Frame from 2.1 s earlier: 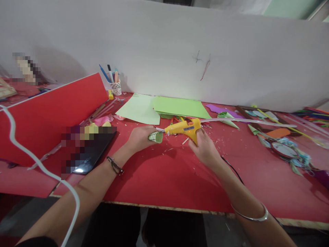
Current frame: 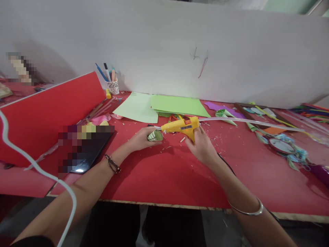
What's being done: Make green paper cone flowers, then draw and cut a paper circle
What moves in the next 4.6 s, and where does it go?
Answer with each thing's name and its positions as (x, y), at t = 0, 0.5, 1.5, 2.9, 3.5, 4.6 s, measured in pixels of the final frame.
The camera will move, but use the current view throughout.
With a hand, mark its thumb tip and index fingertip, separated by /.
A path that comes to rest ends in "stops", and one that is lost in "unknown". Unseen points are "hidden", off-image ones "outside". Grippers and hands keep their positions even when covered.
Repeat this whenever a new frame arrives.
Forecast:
left hand: (162, 143)/(161, 138) (161, 146)/(160, 143) (160, 148)/(158, 145) (157, 138)/(156, 136) (160, 138)/(161, 135) (159, 141)/(162, 136)

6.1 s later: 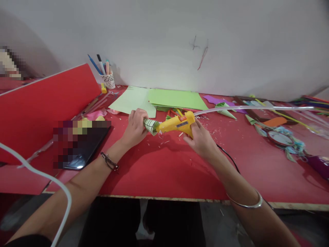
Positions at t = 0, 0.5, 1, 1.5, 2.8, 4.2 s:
yellow hot glue gun: (180, 123) (183, 121) stops
right hand: (184, 134)/(182, 120) (188, 130)/(188, 118) (184, 129)/(192, 112) (186, 129)/(189, 115) (183, 132)/(187, 117) (184, 130)/(189, 115)

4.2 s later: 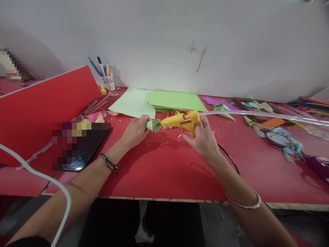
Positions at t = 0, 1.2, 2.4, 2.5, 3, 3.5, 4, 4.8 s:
yellow hot glue gun: (184, 121) (186, 119) (181, 123) (183, 122) (180, 124) (218, 111) (227, 121) (228, 125)
right hand: (183, 131)/(188, 116) (188, 131)/(188, 119) (187, 132)/(186, 124) (188, 131)/(188, 122) (180, 134)/(185, 119) (210, 120)/(221, 114) (221, 127)/(231, 124) (178, 124)/(174, 117)

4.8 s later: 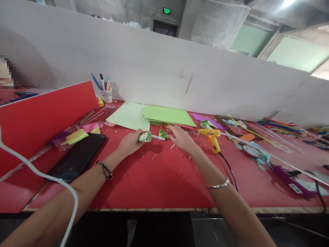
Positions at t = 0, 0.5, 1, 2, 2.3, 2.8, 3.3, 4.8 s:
pale green paper cone with black lines: (145, 137) (145, 136) (145, 135) (145, 138) (145, 139) (146, 140) (147, 143) (145, 144)
small bright green paper cone: (163, 134) (163, 134) (161, 133) (152, 136) (152, 138) (151, 140) (151, 143) (151, 146)
left hand: (143, 141)/(142, 137) (145, 141)/(144, 138) (145, 140)/(144, 138) (146, 143)/(147, 142) (146, 143)/(147, 143) (147, 145)/(147, 145) (146, 148)/(145, 150) (149, 151)/(151, 144)
right hand: (170, 136)/(167, 130) (166, 133)/(164, 133) (165, 136)/(163, 135) (157, 135)/(159, 138) (156, 138)/(158, 136) (157, 137)/(153, 137) (155, 139)/(151, 139) (155, 144)/(153, 145)

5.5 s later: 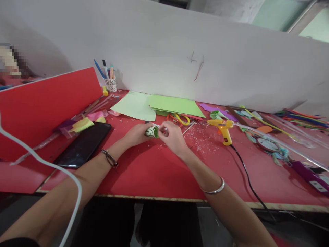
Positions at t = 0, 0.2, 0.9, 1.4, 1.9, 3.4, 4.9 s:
pale green paper cone with black lines: (151, 132) (151, 132) (149, 137) (150, 138) (150, 140) (149, 126) (149, 124)
small bright green paper cone: (156, 132) (155, 132) (158, 140) (158, 142) (158, 144) (156, 127) (156, 126)
left hand: (153, 137)/(154, 133) (153, 137)/(155, 134) (153, 144)/(156, 141) (153, 146)/(157, 143) (154, 149)/(160, 144) (155, 130)/(151, 128) (151, 128)/(151, 124)
right hand: (160, 132)/(160, 134) (160, 132)/(159, 134) (160, 136)/(156, 137) (159, 137)/(157, 140) (158, 137)/(159, 140) (159, 131)/(160, 130) (164, 125)/(161, 124)

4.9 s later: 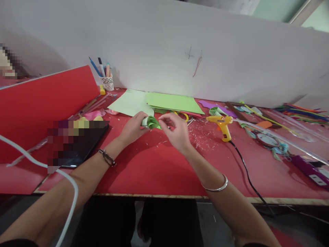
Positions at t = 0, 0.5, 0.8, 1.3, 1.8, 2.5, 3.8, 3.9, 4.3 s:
pale green paper cone with black lines: (147, 122) (149, 124) (149, 126) (149, 129) (149, 130) (148, 132) stops
small bright green paper cone: (154, 123) (155, 125) (156, 126) (155, 130) (156, 133) (156, 137) stops
left hand: (149, 126)/(149, 122) (149, 128)/(150, 123) (151, 129)/(151, 124) (153, 134)/(152, 129) (152, 137)/(155, 132) (153, 139)/(155, 136) (154, 143)/(156, 139) stops
right hand: (161, 122)/(158, 121) (159, 125)/(157, 125) (159, 126)/(157, 126) (159, 129)/(157, 131) (159, 132)/(155, 132) (158, 134)/(152, 135) (157, 136)/(152, 137) (157, 136)/(153, 137) (160, 135)/(154, 137)

